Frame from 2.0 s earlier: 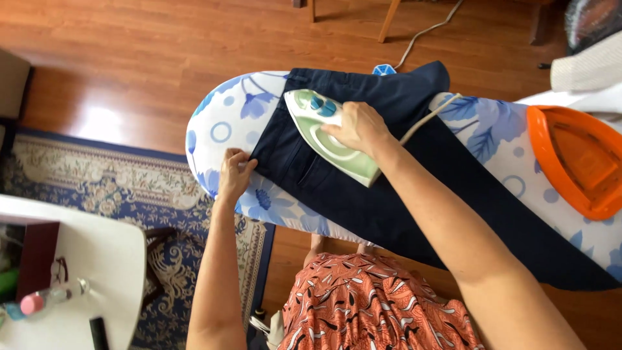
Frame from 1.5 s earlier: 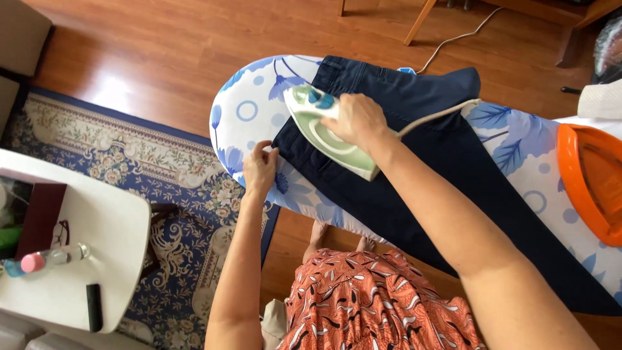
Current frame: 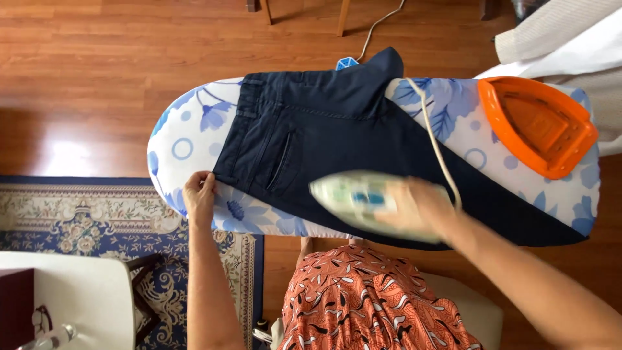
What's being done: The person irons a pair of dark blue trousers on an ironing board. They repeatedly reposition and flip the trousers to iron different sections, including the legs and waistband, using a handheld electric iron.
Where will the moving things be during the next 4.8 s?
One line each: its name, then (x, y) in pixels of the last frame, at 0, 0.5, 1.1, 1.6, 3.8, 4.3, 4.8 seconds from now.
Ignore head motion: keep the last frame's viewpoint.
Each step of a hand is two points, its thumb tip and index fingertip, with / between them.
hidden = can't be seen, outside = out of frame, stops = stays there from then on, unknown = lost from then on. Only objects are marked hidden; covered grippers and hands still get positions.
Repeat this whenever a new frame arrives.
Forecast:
dark blue trousers: (364, 151) (352, 163) (358, 138) (352, 157) outside outside outside
green and white electric iron: (379, 204) (431, 164) (375, 185) (451, 180) (568, 122) stops
right hand: (365, 219)/(391, 208) (424, 173)/(451, 169) (367, 190)/(389, 180) (443, 183)/(465, 182) (248, 305)/(171, 254) unknown

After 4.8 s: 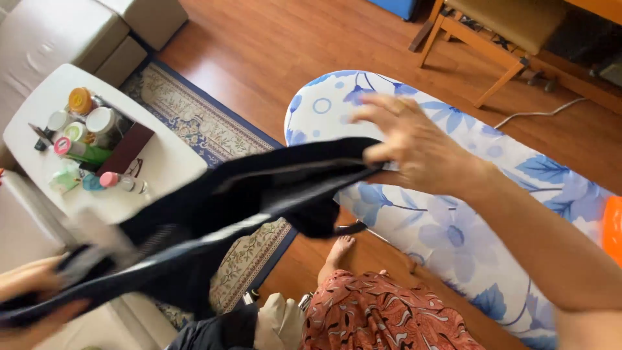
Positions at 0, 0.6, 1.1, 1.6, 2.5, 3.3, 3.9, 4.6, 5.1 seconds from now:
dark blue trousers: (204, 224) (408, 256) (452, 262) (491, 308) (460, 232) (469, 236) stops
green and white electric iron: outside outside outside outside outside outside outside (551, 263) (558, 229)
left hand: (84, 307)/(73, 295) (259, 214)/(268, 200) (323, 194)/(341, 188) (379, 146)/(386, 130) (379, 166)/(365, 165) (442, 193)/(432, 157) (433, 152)/(439, 137) (500, 109)/(495, 104) (396, 148)/(393, 121)
right hand: (358, 186)/(376, 170) (539, 335)/(557, 332) outside unknown

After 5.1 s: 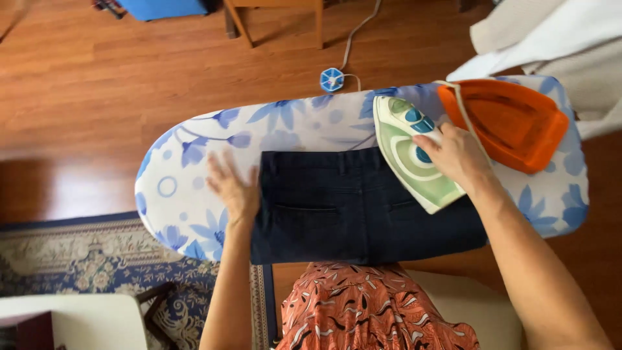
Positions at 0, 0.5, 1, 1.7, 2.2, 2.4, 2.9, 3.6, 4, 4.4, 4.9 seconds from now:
dark blue trousers: (360, 212) (363, 218) (361, 215) (355, 216) (360, 215) (361, 214) (363, 229) (358, 206) (362, 209) (358, 211) (363, 215)
green and white electric iron: (420, 154) (298, 185) (287, 186) (283, 191) (284, 179) (305, 183) (366, 206) (439, 207) (412, 186) (411, 183) (420, 182)
left hand: (262, 171)/(238, 153) (254, 225)/(254, 237) (252, 221)/(252, 228) (248, 232)/(250, 242) (255, 222)/(254, 226) (256, 222)/(253, 226) (257, 194)/(256, 200) (263, 177)/(259, 182) (264, 168)/(259, 173) (264, 166)/(261, 170) (267, 165)/(263, 165)
right hand: (414, 138)/(440, 141) (290, 182)/(308, 167) (283, 184)/(300, 165) (274, 192)/(292, 173) (275, 176)/(295, 160) (292, 188)/(316, 171) (364, 217)/(372, 202) (431, 200)/(452, 190) (412, 168)/(430, 184) (417, 164)/(428, 184) (428, 158)/(437, 189)

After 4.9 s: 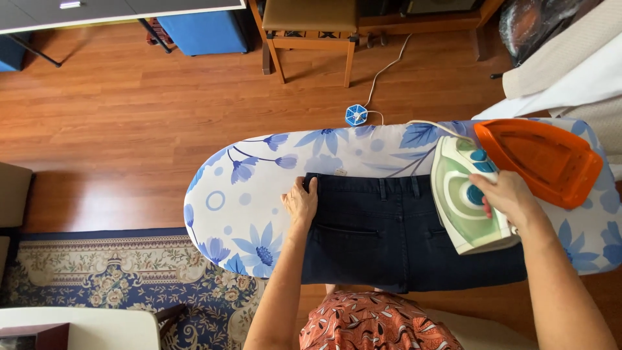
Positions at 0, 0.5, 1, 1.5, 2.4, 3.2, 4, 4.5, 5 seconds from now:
dark blue trousers: (403, 233) (386, 229) (379, 228) (379, 228) (391, 224) (408, 239) (413, 244) stops
green and white electric iron: (471, 196) (503, 216) (525, 259) (538, 254) (484, 241) (353, 206) (337, 195) (390, 205) (458, 239)
left hand: (312, 180)/(306, 182) (311, 177)/(305, 178) (309, 177)/(304, 182) (309, 178)/(305, 183) (302, 185)/(294, 181) (296, 243)/(295, 255) (249, 270)/(304, 233) unknown
right hand: (474, 178)/(484, 207) (495, 201)/(508, 234) (514, 248)/(522, 267) (528, 248)/(534, 270) (478, 252)/(484, 242) (337, 210)/(353, 202) (317, 194)/(337, 191) (369, 212)/(384, 205) (448, 250)/(462, 244)

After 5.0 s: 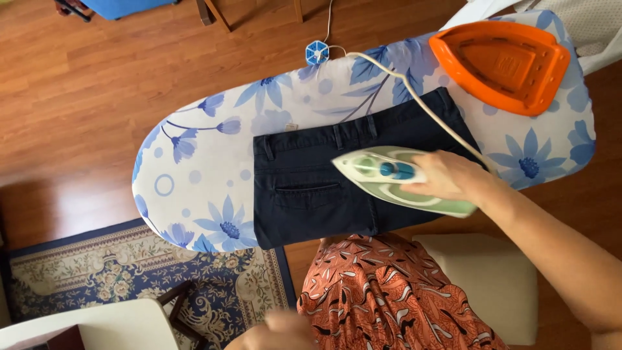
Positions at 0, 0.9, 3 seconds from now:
dark blue trousers: (360, 199) (359, 173) (427, 261)
green and white electric iron: (408, 180) (547, 52) (554, 48)
right hand: (401, 192)/(417, 182) (524, 49)/(546, 45) (578, 178)/(558, 135)

